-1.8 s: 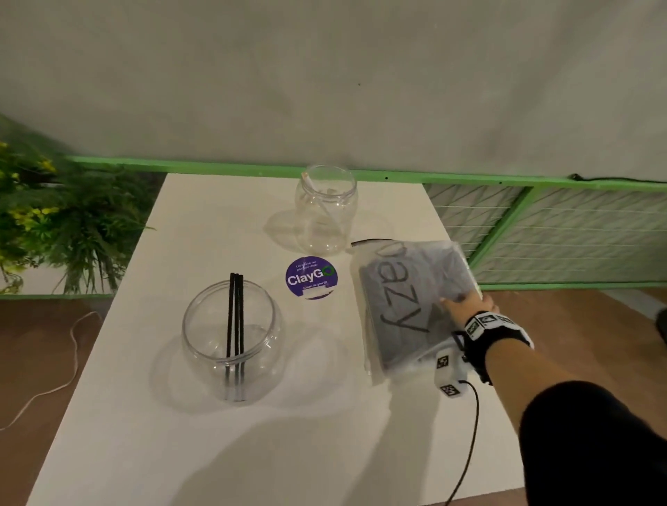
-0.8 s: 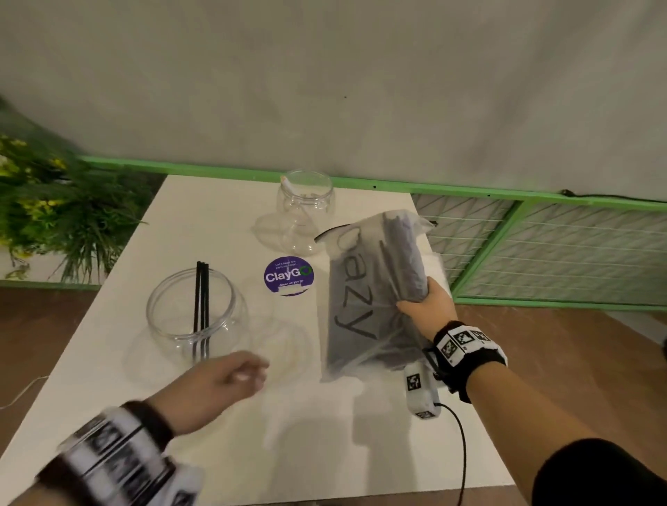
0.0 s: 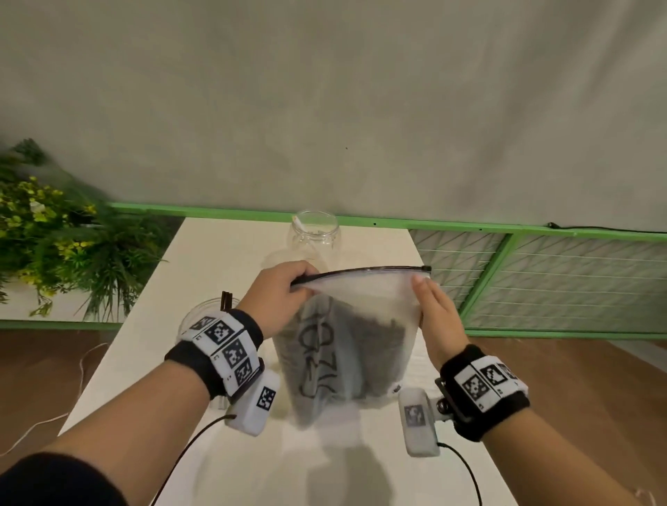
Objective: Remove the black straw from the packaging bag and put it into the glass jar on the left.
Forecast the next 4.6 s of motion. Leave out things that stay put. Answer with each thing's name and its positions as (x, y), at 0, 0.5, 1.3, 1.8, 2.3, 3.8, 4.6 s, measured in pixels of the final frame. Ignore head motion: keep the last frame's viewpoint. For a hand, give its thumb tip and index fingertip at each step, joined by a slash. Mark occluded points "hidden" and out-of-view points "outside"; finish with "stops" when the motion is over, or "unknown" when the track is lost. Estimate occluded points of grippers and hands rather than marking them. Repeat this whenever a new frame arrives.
frosted plastic zip bag: (350, 339) (342, 349) (361, 342) (357, 347) (366, 355) (345, 364) (351, 383)
bundle of black straws: (349, 355) (337, 367) (351, 363) (343, 369) (354, 380) (327, 332) (337, 349)
left hand: (312, 291)/(323, 283) (360, 282)/(359, 266) (272, 277)/(271, 280) (311, 295)/(304, 278) (325, 281)/(322, 253) (311, 292)/(317, 273) (325, 359)/(329, 311)
right hand: (412, 273)/(400, 290) (394, 267)/(397, 271) (452, 260)/(454, 263) (427, 256)/(429, 256) (418, 260)/(420, 262) (373, 326)/(363, 326) (376, 345)/(372, 327)

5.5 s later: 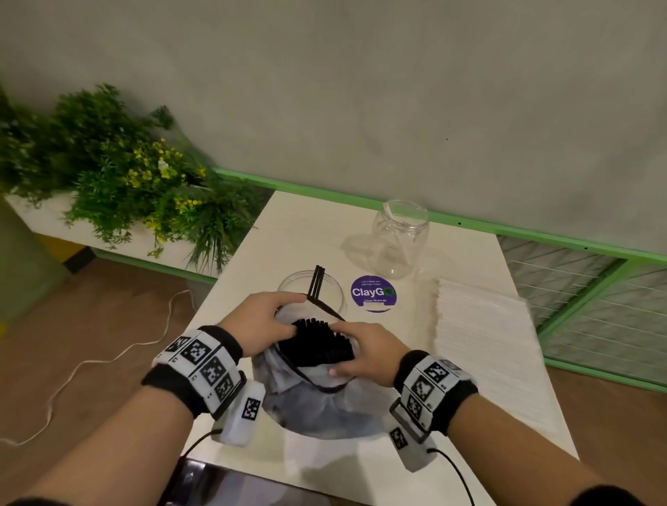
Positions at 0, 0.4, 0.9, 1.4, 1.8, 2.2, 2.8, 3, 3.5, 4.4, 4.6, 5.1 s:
frosted plastic zip bag: (318, 386) (285, 351) (282, 350) (265, 362) (286, 353) (287, 355) (289, 353) (285, 351) (279, 367) (281, 358) (286, 367) (280, 355)
bundle of black straws: (316, 345) (286, 311) (285, 317) (278, 316) (301, 318) (302, 317) (305, 311) (304, 314) (289, 326) (300, 321) (301, 327) (317, 310)
left hand: (294, 330)/(305, 296) (267, 292)/(278, 268) (248, 283)/(264, 277) (267, 315)/(275, 284) (265, 303)/(269, 295) (279, 330)/(278, 288) (268, 314)/(288, 277) (268, 307)/(279, 298) (276, 347)/(291, 309) (273, 322)/(256, 327) (270, 339)/(273, 323) (270, 325)/(276, 306)
right hand: (329, 373)/(323, 330) (304, 325)/(308, 313) (319, 331)/(315, 305) (272, 333)/(281, 306) (322, 330)/(333, 317) (323, 325)/(329, 301) (298, 313)/(309, 299) (308, 318)/(320, 306) (270, 334)/(271, 304) (288, 312)/(302, 315) (289, 325)/(300, 309) (267, 366)/(291, 328)

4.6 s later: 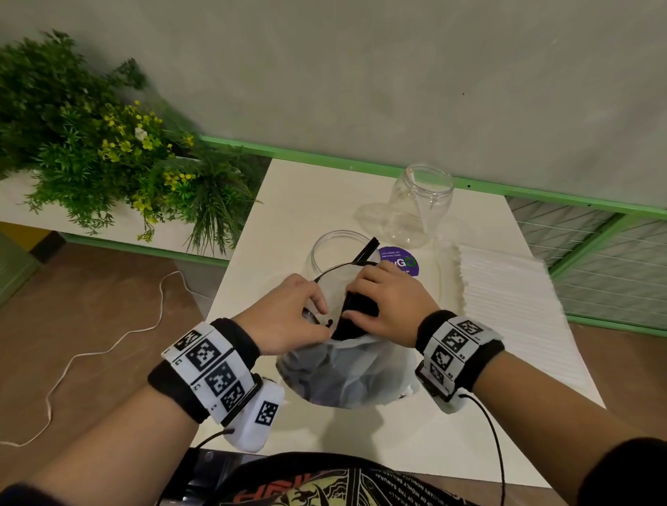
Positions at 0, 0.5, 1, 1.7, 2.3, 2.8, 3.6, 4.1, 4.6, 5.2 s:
frosted plastic zip bag: (347, 357) (341, 345) (337, 334) (356, 333) (357, 331) (358, 330) (375, 331) (359, 327) (360, 329) (365, 336)
bundle of black straws: (356, 313) (376, 294) (372, 290) (372, 292) (376, 286) (378, 288) (385, 291) (385, 285) (375, 291) (381, 288)
left hand: (328, 330)/(327, 312) (323, 314)/(322, 292) (316, 293)/(312, 291) (319, 325)/(309, 314) (357, 306)/(333, 289) (362, 296)/(364, 269) (343, 281)/(353, 268) (346, 283)/(333, 271) (322, 323)/(320, 296) (351, 324)/(352, 272)
right hand: (344, 312)/(348, 293) (336, 361)/(349, 316) (348, 375)/(345, 309) (376, 321)/(377, 326) (351, 326)/(364, 302) (354, 326)/(354, 312) (436, 287)/(434, 269) (359, 371)/(362, 315) (362, 354)/(367, 347) (366, 331)/(372, 311)

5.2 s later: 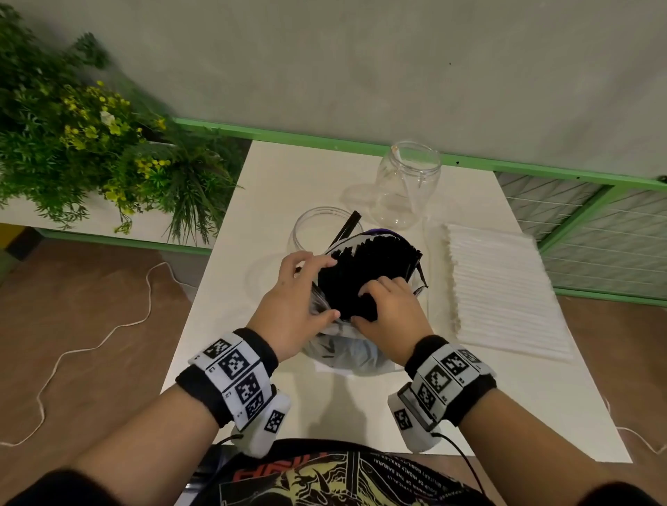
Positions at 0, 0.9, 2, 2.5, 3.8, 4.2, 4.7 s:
left hand: (337, 312)/(336, 258) (335, 312)/(335, 271) (327, 323)/(334, 279) (313, 318)/(316, 312) (316, 310)/(316, 283) (318, 310)/(315, 292) (327, 312)/(327, 298)
right hand: (353, 318)/(359, 297) (417, 274)/(417, 257) (345, 306)/(358, 288) (339, 335)/(354, 284) (353, 303)/(357, 275) (396, 283)/(407, 256) (397, 280)/(408, 262)

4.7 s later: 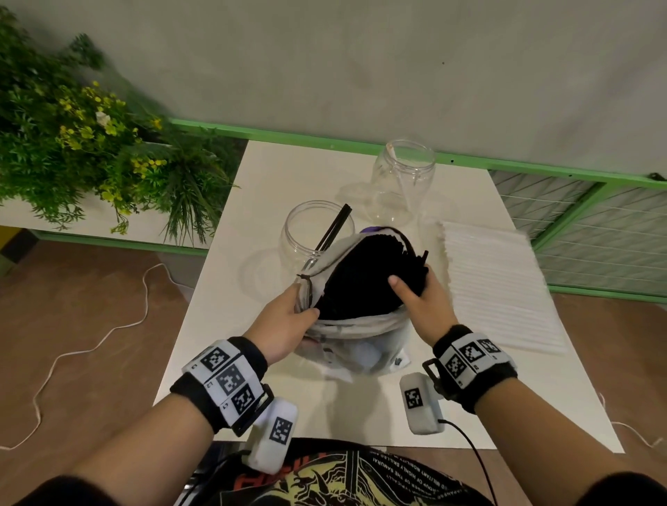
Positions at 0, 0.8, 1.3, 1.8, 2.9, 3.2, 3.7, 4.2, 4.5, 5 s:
frosted plastic zip bag: (356, 321) (347, 313) (352, 320) (349, 325) (369, 308) (363, 300) (363, 299) (365, 302) (362, 302) (366, 297)
bundle of black straws: (368, 279) (367, 279) (373, 280) (372, 276) (390, 272) (388, 265) stops
left hand: (323, 307)/(323, 294) (325, 312)/(325, 297) (324, 309)/(330, 303) (310, 305)/(323, 298) (330, 306)/(334, 295) (333, 309)/(353, 291) (338, 313)/(347, 307) (337, 307)/(352, 299) (336, 302)/(343, 293) (362, 314)/(359, 294)
right hand: (391, 275)/(402, 258) (345, 345)/(348, 340) (334, 323)/(344, 289) (352, 301)/(363, 275) (421, 279)/(449, 251) (366, 343)/(372, 299) (368, 335)/(370, 335) (385, 330)/(388, 317) (384, 323)/(384, 319) (378, 321)/(367, 329)

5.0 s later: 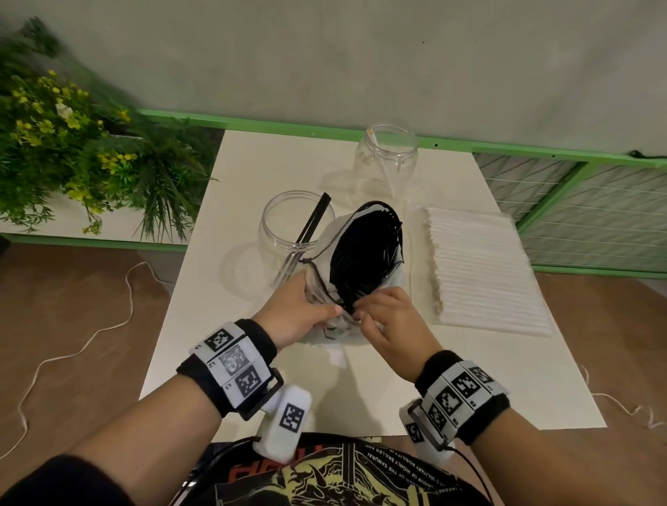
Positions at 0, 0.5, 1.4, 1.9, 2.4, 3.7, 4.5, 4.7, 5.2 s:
frosted plastic zip bag: (349, 290) (344, 290) (340, 296) (344, 302) (347, 309) (337, 308) (334, 322) (329, 335) (335, 354)
bundle of black straws: (366, 256) (363, 258) (358, 259) (354, 273) (356, 279) (353, 284) (353, 313) (354, 315) (345, 299)
left hand: (345, 308)/(342, 287) (321, 320)/(331, 298) (303, 295)/(305, 300) (317, 305)/(314, 236) (310, 280)/(321, 241) (324, 280)/(320, 261) (324, 263)/(345, 274) (307, 283)/(319, 295) (335, 373)/(311, 269)
right hand: (362, 314)/(352, 322) (342, 315)/(347, 287) (390, 263)/(402, 251) (387, 282)/(389, 261) (382, 321)/(401, 265) (346, 343)/(377, 275) (348, 351)/(373, 272) (351, 346)/(364, 282) (352, 326)/(350, 299)

